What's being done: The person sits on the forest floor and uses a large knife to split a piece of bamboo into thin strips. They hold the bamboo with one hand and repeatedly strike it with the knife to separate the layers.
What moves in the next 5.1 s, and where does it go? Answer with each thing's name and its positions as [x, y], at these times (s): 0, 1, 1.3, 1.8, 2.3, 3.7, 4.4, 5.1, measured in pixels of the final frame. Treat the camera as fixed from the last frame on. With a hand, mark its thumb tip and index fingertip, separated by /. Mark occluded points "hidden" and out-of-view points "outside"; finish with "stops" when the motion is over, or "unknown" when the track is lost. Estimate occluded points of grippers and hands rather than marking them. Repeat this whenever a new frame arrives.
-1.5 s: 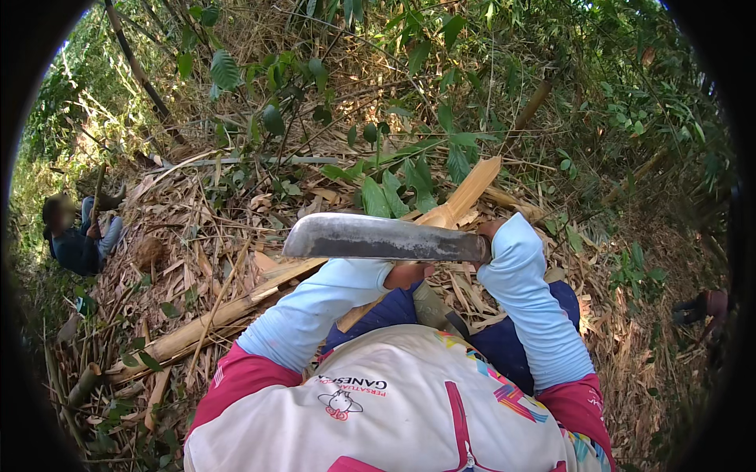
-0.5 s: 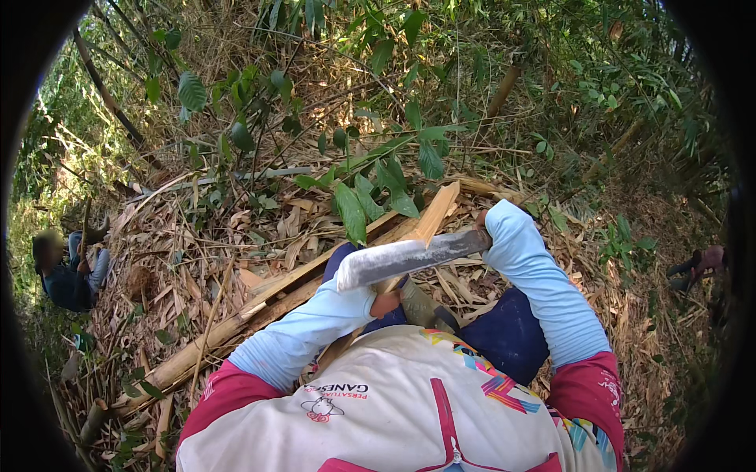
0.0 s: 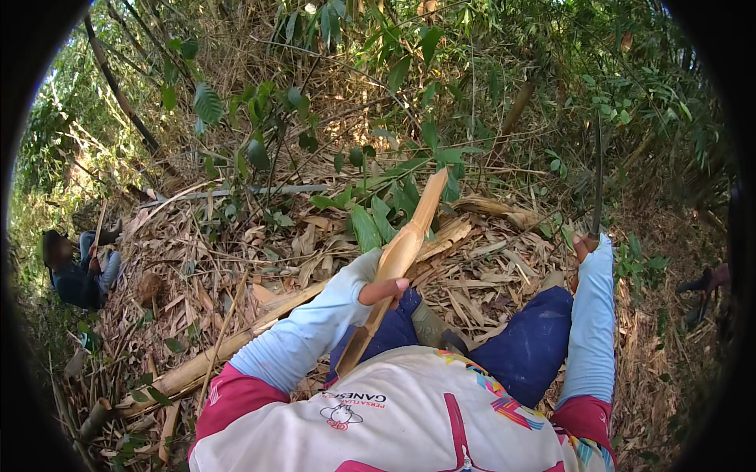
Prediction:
large steel machete: [598, 179] [378, 282] [381, 301] [382, 283] [402, 308] [495, 221] [381, 289] [384, 282]
short split bamboo piece: [399, 256] [422, 252] [427, 259] [434, 257] [453, 276] [415, 262] [424, 264] [425, 288]
left hand: [406, 286]/[398, 265] [432, 271]/[442, 271] [427, 287]/[434, 278] [439, 300]/[442, 285] [437, 315]/[448, 309] [428, 282]/[411, 256] [431, 311]/[436, 285] [425, 305]/[429, 276]
right hand: [572, 238]/[579, 242] [479, 283]/[474, 264] [481, 284]/[476, 262] [480, 290]/[478, 264] [487, 291]/[486, 271] [487, 293]/[500, 291] [474, 286]/[467, 263] [465, 276]/[460, 253]

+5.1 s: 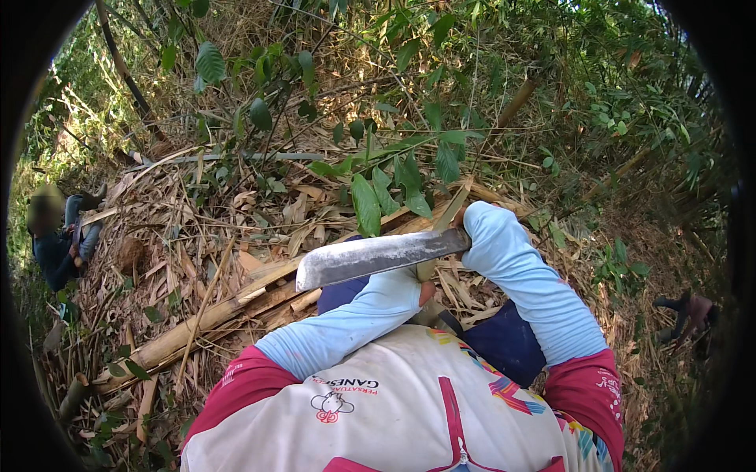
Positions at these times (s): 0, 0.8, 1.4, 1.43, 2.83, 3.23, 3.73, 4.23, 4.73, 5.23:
large steel machete: [384, 254] [525, 176] [481, 197] [477, 199] [395, 274] [400, 247] [393, 296] [436, 240] [433, 230] [388, 238]
short split bamboo piece: [426, 262] [423, 237] [403, 226] [402, 226] [413, 242] [414, 230] [432, 257] [418, 251] [405, 239] [404, 242]
left hand: [426, 279]/[431, 250] [429, 255]/[419, 239] [415, 243]/[411, 222] [416, 242]/[412, 221] [401, 260]/[416, 243] [413, 275]/[416, 246] [399, 257]/[431, 256] [426, 283]/[432, 246] [421, 255]/[413, 233] [409, 273]/[418, 261]
right hand: [466, 253]/[463, 230] [495, 254]/[505, 255] [474, 272]/[488, 272] [473, 271]/[489, 271] [478, 265]/[475, 245] [476, 269]/[482, 246] [478, 278]/[474, 247] [497, 248]/[501, 235] [471, 275]/[482, 264] [464, 273]/[466, 249]

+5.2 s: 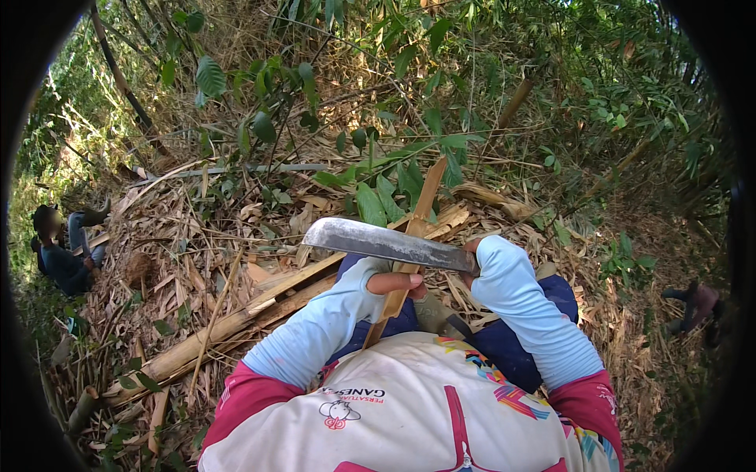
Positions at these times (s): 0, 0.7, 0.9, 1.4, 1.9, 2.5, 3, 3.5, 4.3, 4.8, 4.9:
large steel machete: [393, 245] [383, 295] [387, 292] [375, 279] [396, 272] [370, 289] [447, 235] [517, 120] [492, 83] [484, 86] [483, 85]
short split bamboo piece: [409, 248] [423, 258] [424, 258] [430, 252] [427, 247] [435, 251] [418, 255] [422, 231] [438, 239] [445, 239] [446, 236]
left hand: [415, 279]/[424, 266] [445, 288]/[439, 260] [444, 285]/[438, 258] [435, 281]/[442, 273] [433, 282]/[434, 265] [425, 285]/[429, 267] [435, 272]/[422, 269] [421, 251]/[423, 262] [437, 265]/[422, 258] [435, 262]/[436, 256] [428, 255]/[437, 251]
right hand: [469, 276]/[470, 252] [481, 276]/[476, 262] [483, 267]/[479, 250] [479, 283]/[473, 266] [490, 274]/[488, 256] [469, 277]/[461, 248] [470, 294]/[479, 280] [487, 198]/[488, 186] [465, 178]/[472, 169] stops

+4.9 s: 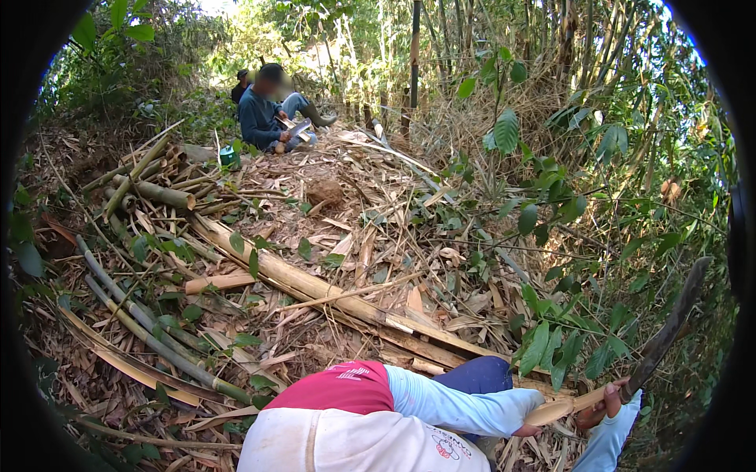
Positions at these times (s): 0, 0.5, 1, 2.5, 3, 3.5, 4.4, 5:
large steel machete: [671, 330] [688, 314] [660, 384] [520, 383] [514, 371] [522, 370] [608, 350] [674, 368]
short split bamboo piece: [558, 408] [552, 364] [556, 340] [553, 373] [564, 382] [569, 387] [559, 395] [567, 382]
left hand: [531, 409]/[536, 411] [552, 381]/[554, 366] [556, 321]/[579, 336] [512, 415]/[521, 407] [518, 420]/[528, 403] [521, 428]/[535, 399] [513, 424]/[520, 413] [523, 401]/[529, 414]
right hand: [614, 384]/[618, 386] [633, 359]/[635, 360] [599, 424]/[605, 425] [537, 445]/[552, 430] [547, 439]/[561, 417] [557, 439]/[568, 422] [590, 426]/[601, 421] [609, 392]/[607, 388]

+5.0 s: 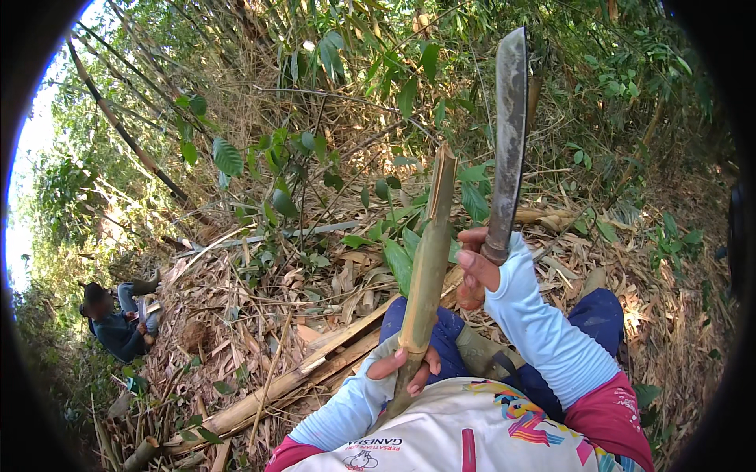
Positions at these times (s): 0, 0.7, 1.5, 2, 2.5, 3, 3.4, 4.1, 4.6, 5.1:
large steel machete: [510, 142] [417, 201] [445, 210] [454, 221] [371, 317] [388, 331] [416, 347] [476, 258] [532, 215] [441, 306]
short split bamboo piece: [425, 283] [411, 296] [385, 302] [394, 295] [407, 284] [440, 287] [475, 288] [477, 279] stops
left hand: [398, 349]/[433, 337] [433, 322]/[424, 285] [403, 313]/[395, 301] [413, 299]/[406, 296] [391, 294]/[403, 295] [419, 293]/[442, 287] [444, 300]/[467, 286] [488, 298]/[474, 292] [485, 297]/[465, 283] [475, 309]/[473, 295]
right hand: [462, 253]/[464, 244] [421, 293]/[428, 282] [472, 271]/[478, 259] [475, 273]/[484, 267] [469, 301]/[454, 276] [482, 297]/[467, 277] [502, 304]/[487, 284] [529, 296]/[526, 279] [536, 292]/[543, 282] [520, 303]/[510, 279]

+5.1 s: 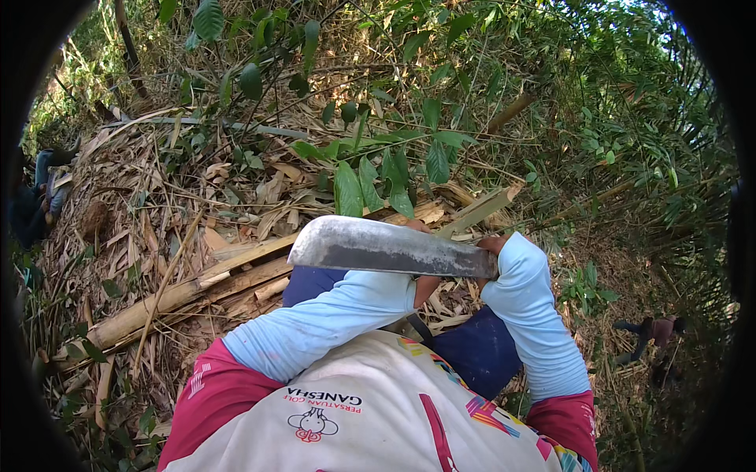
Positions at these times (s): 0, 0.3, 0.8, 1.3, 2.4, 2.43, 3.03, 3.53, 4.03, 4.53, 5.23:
large steel machete: [396, 249] [362, 251] [350, 241] [365, 264] [358, 233] [355, 229] [333, 233] [355, 250] [372, 259] [359, 234] [346, 278]
short split bamboo piece: [443, 232] [431, 229] [419, 218] [412, 230] [393, 205] [394, 204] [408, 219] [401, 225] [362, 208] [369, 209] [417, 252]
left hand: [435, 265]/[436, 250] [407, 246]/[412, 237] [412, 254]/[422, 238] [392, 225]/[419, 224] [383, 199]/[394, 197] [385, 199]/[394, 197] [403, 233]/[400, 229] [385, 245]/[391, 240] [380, 216]/[379, 196] [375, 202]/[385, 203] [428, 264]/[424, 271]
right hand: [479, 275]/[478, 248] [462, 264]/[460, 234] [459, 255]/[454, 224] [469, 253]/[460, 226] [453, 257]/[447, 223] [450, 254]/[445, 219] [443, 261]/[440, 232] [449, 248]/[442, 217] [451, 287]/[449, 264] [454, 258]/[453, 237] [467, 282]/[463, 261]

